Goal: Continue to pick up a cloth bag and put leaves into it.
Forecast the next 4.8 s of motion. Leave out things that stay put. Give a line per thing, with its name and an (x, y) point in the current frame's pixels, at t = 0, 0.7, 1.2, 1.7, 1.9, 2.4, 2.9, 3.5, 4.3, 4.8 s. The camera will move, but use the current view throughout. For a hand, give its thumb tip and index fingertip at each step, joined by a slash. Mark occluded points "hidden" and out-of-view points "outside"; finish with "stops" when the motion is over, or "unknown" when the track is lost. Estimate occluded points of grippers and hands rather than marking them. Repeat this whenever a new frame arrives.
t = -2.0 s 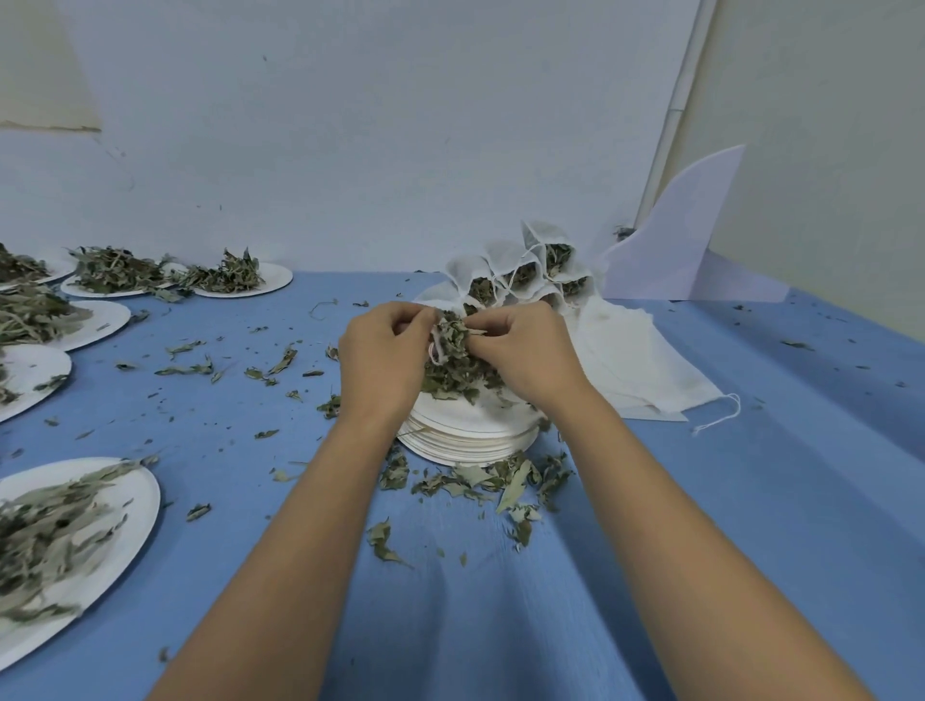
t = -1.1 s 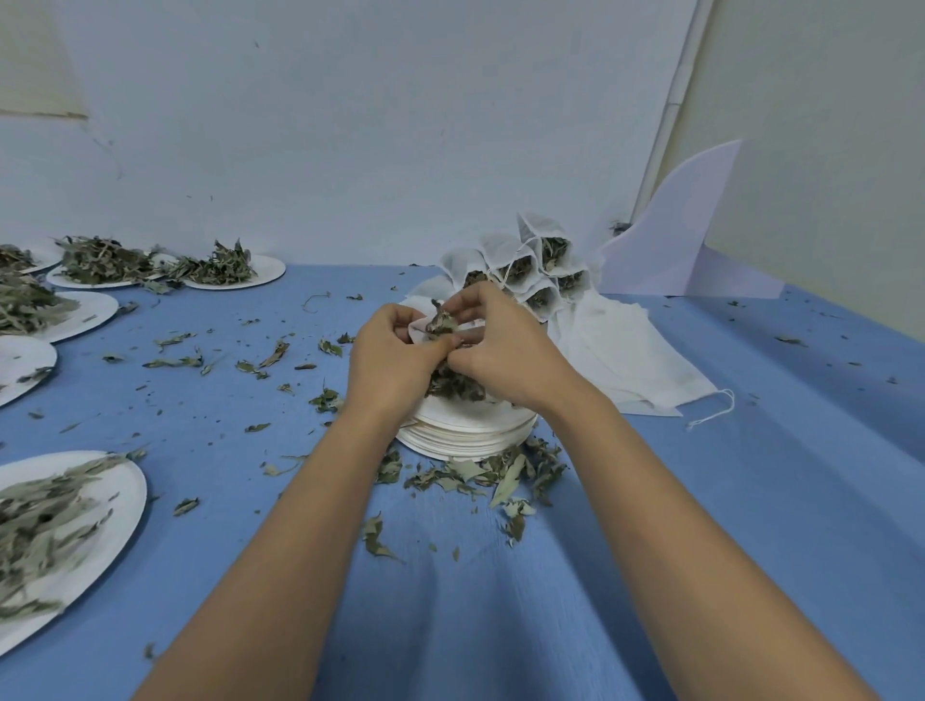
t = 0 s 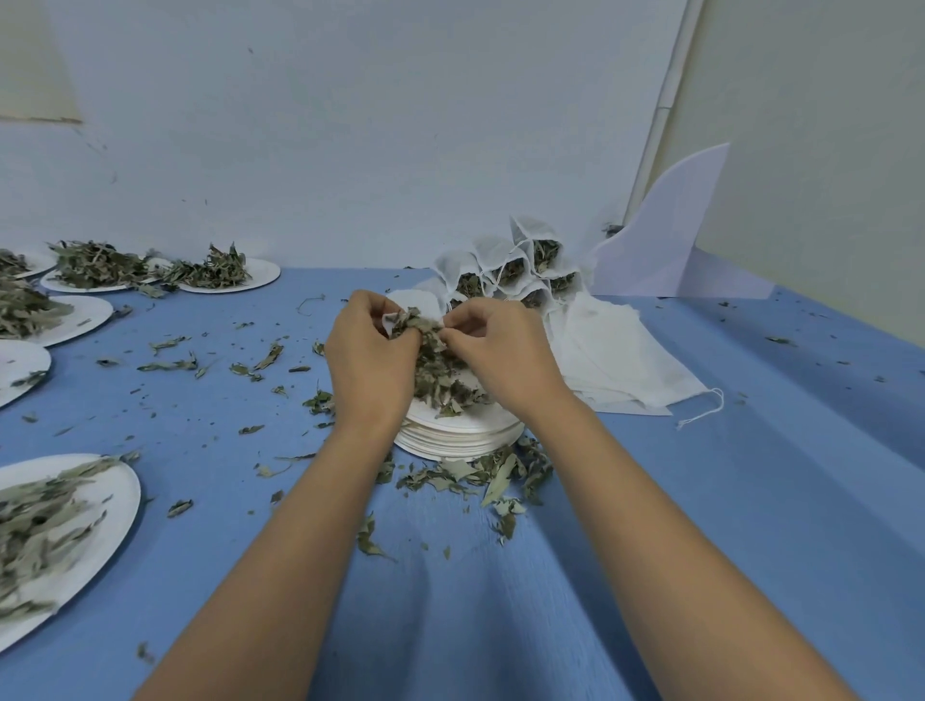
white cloth drawstring bag: (410, 306) (430, 299) (414, 297) (404, 295) (410, 296) (359, 310) (383, 302) (455, 288) (376, 282) (381, 286)
bunch of dried leaves: (438, 369) (450, 376) (450, 380) (450, 380) (450, 380) (450, 380) (450, 380) (450, 380) (421, 359) (426, 352)
left hand: (405, 325)/(396, 310) (449, 325)/(434, 313) (395, 327)/(385, 321) (392, 307)/(380, 315) (398, 301)/(386, 317) (442, 302)/(441, 308) (469, 333)/(471, 332) (463, 321)/(456, 320) (371, 282)/(370, 285) (374, 283)/(372, 288)
right hand: (442, 327)/(441, 321) (467, 314)/(462, 309) (426, 326)/(428, 325) (436, 333)/(444, 310) (438, 327)/(453, 313) (457, 300)/(444, 295) (471, 323)/(469, 311) (459, 315)/(469, 295) (391, 380)/(425, 305) (414, 361)/(430, 356)

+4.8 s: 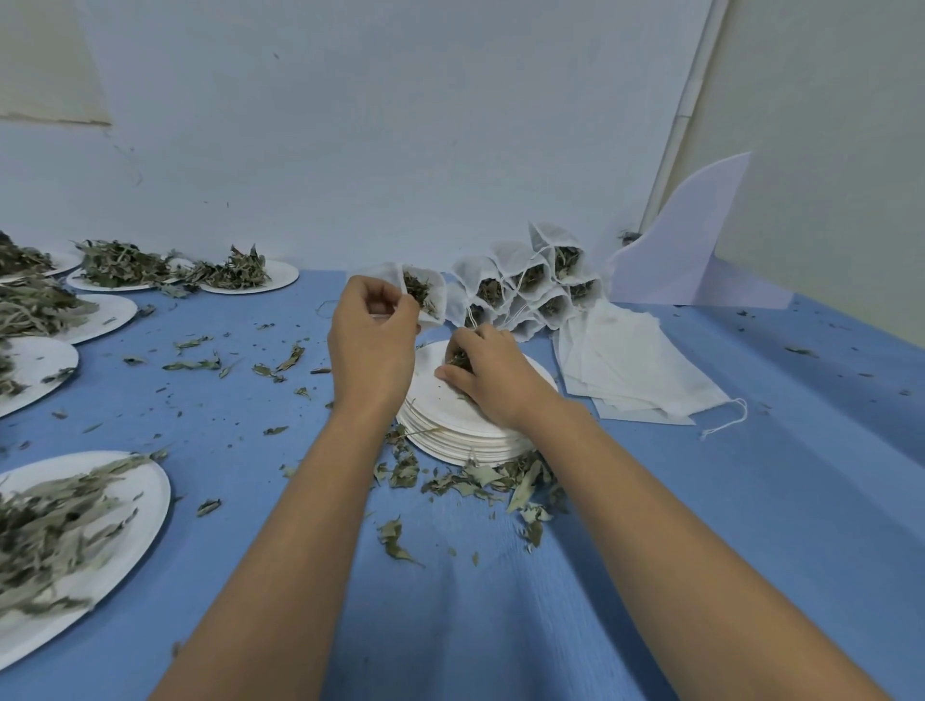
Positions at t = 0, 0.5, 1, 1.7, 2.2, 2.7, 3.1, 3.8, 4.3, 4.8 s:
white cloth drawstring bag: (409, 290) (414, 298) (416, 301) (404, 301) (396, 319) (370, 334) (389, 319) (437, 298) (460, 302) (464, 300)
bunch of dried leaves: (460, 357) (458, 371) (469, 369) (484, 358) (490, 363) (477, 366) (490, 367) (484, 382) (476, 402) (476, 402)
left hand: (402, 288)/(401, 292) (408, 299)/(409, 301) (410, 303)/(409, 308) (456, 330)/(456, 330) (509, 365)/(484, 334) (475, 336)/(445, 330) (493, 339)/(461, 337) (464, 332)/(452, 332) (418, 351)/(428, 329) (470, 327)/(457, 317)
right hand: (436, 366)/(451, 361) (457, 356)/(460, 355) (469, 359)/(465, 334) (483, 325)/(476, 309) (492, 321)/(479, 312) (493, 309)/(465, 318) (503, 317)/(485, 303) (489, 325)/(471, 311) (463, 353)/(463, 358) (488, 311)/(481, 321)

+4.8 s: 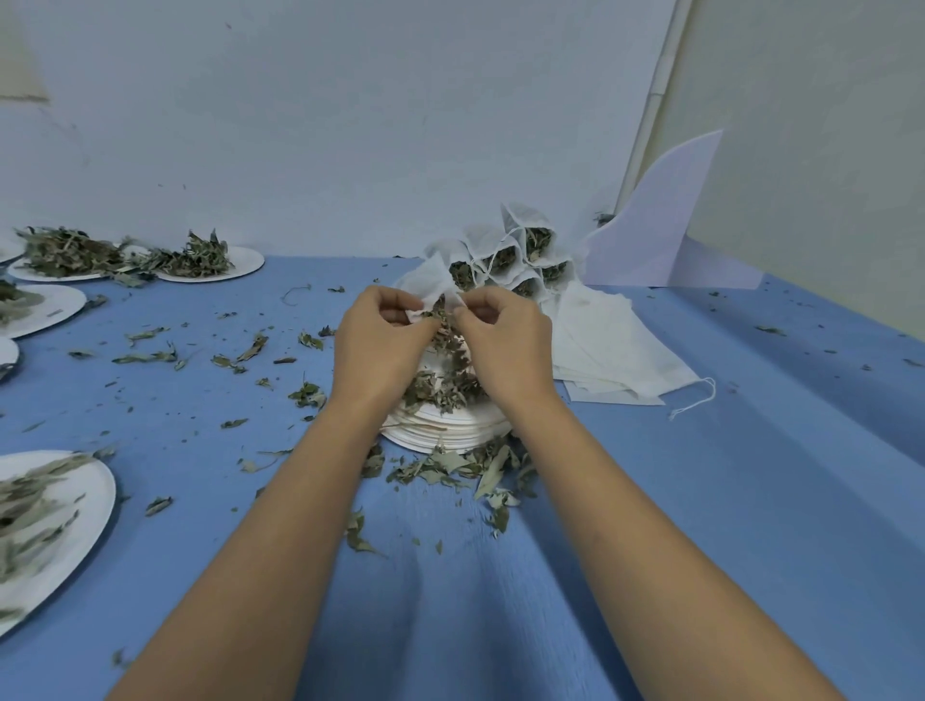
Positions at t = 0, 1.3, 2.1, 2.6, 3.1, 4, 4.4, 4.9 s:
white cloth drawstring bag: (428, 283) (399, 287) (386, 286) (387, 287) (376, 284) (392, 291) stops
bunch of dried leaves: (445, 386) (435, 348) hidden hidden hidden (462, 367) (418, 351) (422, 351)
left hand: (435, 310)/(421, 300) (381, 282)/(367, 287) (363, 281)/(353, 286) (362, 282)/(352, 287) (354, 276)/(341, 283) (370, 283)/(358, 289) (371, 284)/(361, 288) (375, 291)/(367, 294)
right hand: (453, 294)/(447, 304) (396, 353)/(409, 316) (372, 445)/(360, 379) (380, 412)/(391, 406) (391, 378)/(396, 381) (454, 356)/(458, 324) (419, 362)/(408, 341) (446, 349)/(428, 337)

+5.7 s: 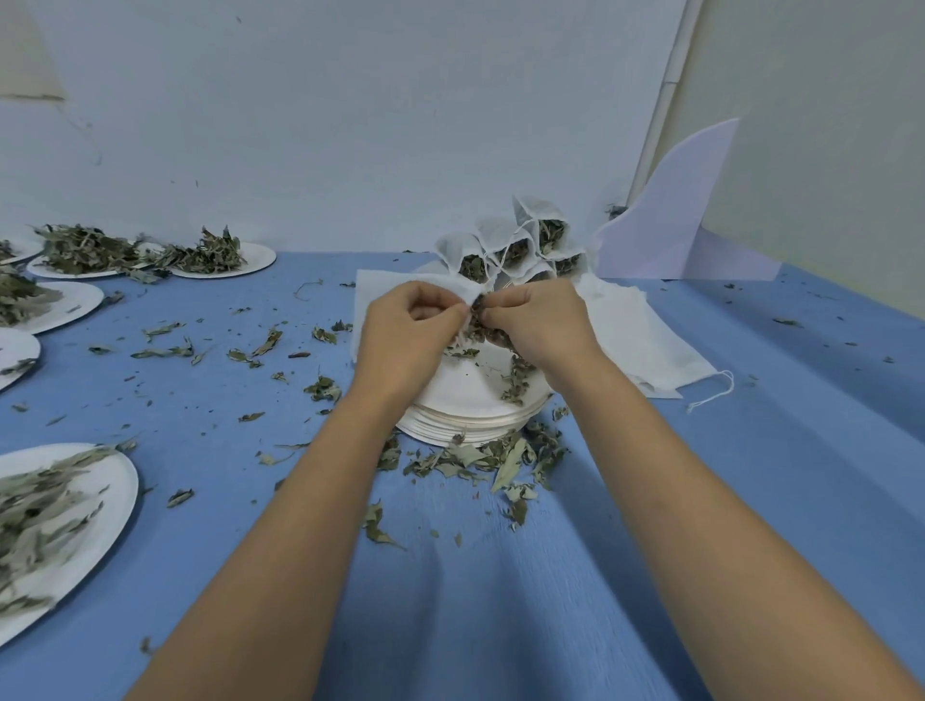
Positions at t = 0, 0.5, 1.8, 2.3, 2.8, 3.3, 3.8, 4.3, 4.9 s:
white cloth drawstring bag: (405, 290) (386, 305) (416, 286) (418, 294) (421, 288) (420, 283) (417, 281) (416, 282) (430, 289)
bunch of dried leaves: (483, 325) (489, 322) (462, 327) (432, 319) (436, 305) (431, 296) (425, 292) (424, 293) (438, 305)
left hand: (462, 308)/(461, 305) (510, 341)/(475, 301) (453, 310)/(438, 306) (411, 294)/(394, 303) (419, 286)/(394, 291) (410, 283)/(389, 285) (402, 283)/(384, 286) (398, 283)/(383, 286) (417, 287)/(403, 290)
right hand: (484, 312)/(478, 298) (483, 302)/(471, 302) (472, 292)/(467, 297) (460, 310)/(452, 299) (471, 385)/(473, 355) (446, 365)/(441, 330) (439, 355)/(431, 342) (443, 357)/(444, 355) (478, 288)/(475, 277)

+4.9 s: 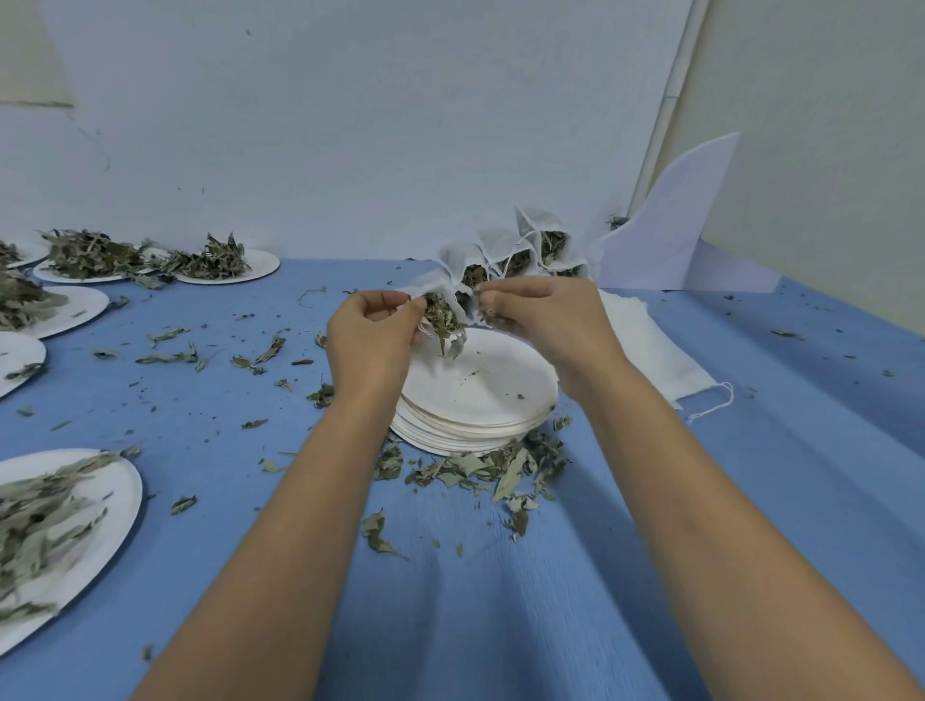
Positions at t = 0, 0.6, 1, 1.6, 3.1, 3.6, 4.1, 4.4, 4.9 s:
white cloth drawstring bag: (434, 299) (373, 326) (366, 330) (414, 307) (429, 298) (440, 302) (415, 299) (441, 299) (428, 292)
left hand: (421, 297)/(407, 300) (467, 330)/(454, 309) (442, 320)/(427, 314) (418, 299)/(397, 301) (441, 314)/(417, 311) (443, 304)/(414, 304) (383, 325)/(386, 308) (438, 308)/(422, 298) (411, 318)/(415, 310)
right hand: (481, 299)/(479, 288) (464, 305)/(453, 330) (466, 294)/(434, 311) (451, 339)/(454, 322) (454, 313)/(470, 292) (471, 305)/(471, 290) (432, 321)/(426, 322) (463, 308)/(461, 318) (448, 320)/(438, 318)

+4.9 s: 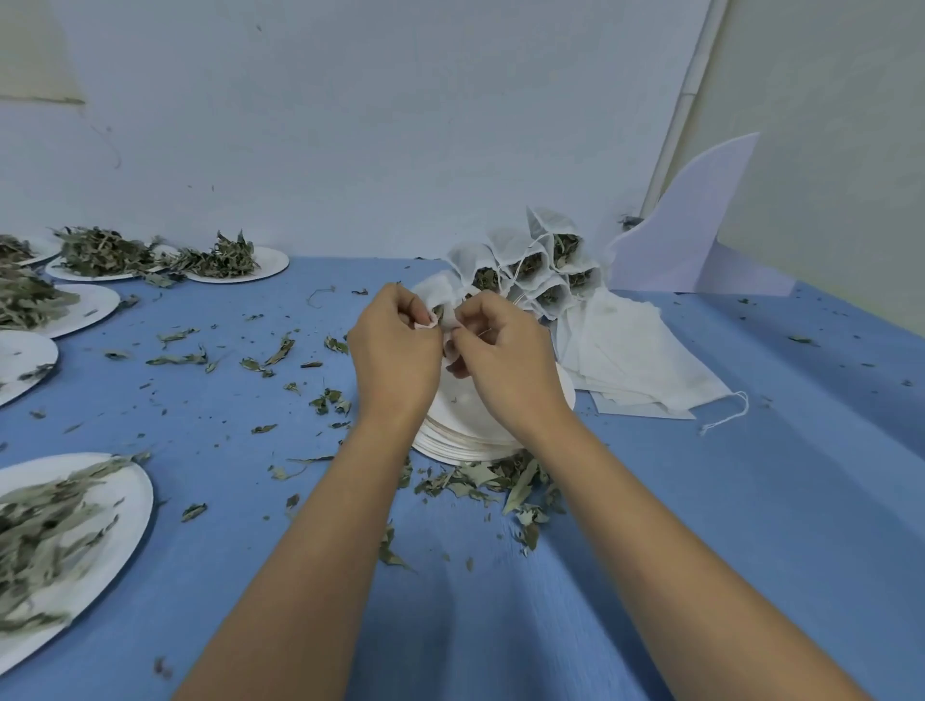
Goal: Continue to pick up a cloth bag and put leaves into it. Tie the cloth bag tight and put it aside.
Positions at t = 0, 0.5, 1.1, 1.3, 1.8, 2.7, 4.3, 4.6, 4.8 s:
white cloth drawstring bag: (439, 299) (499, 221) (496, 224) (499, 223) (496, 227) (501, 226) (501, 241) stops
left hand: (422, 325)/(426, 318) (494, 208)/(484, 194) (481, 249)/(482, 234) (496, 233)/(482, 213) (492, 231)/(505, 255) (492, 239)/(491, 244) unknown
right hand: (459, 328)/(449, 327) (514, 208)/(517, 216) (524, 246)/(524, 227) (520, 242)/(512, 219) (523, 232)/(517, 234) (518, 245)/(520, 252) (301, 283)/(287, 290) (306, 284)/(290, 291) (320, 282)/(303, 286)

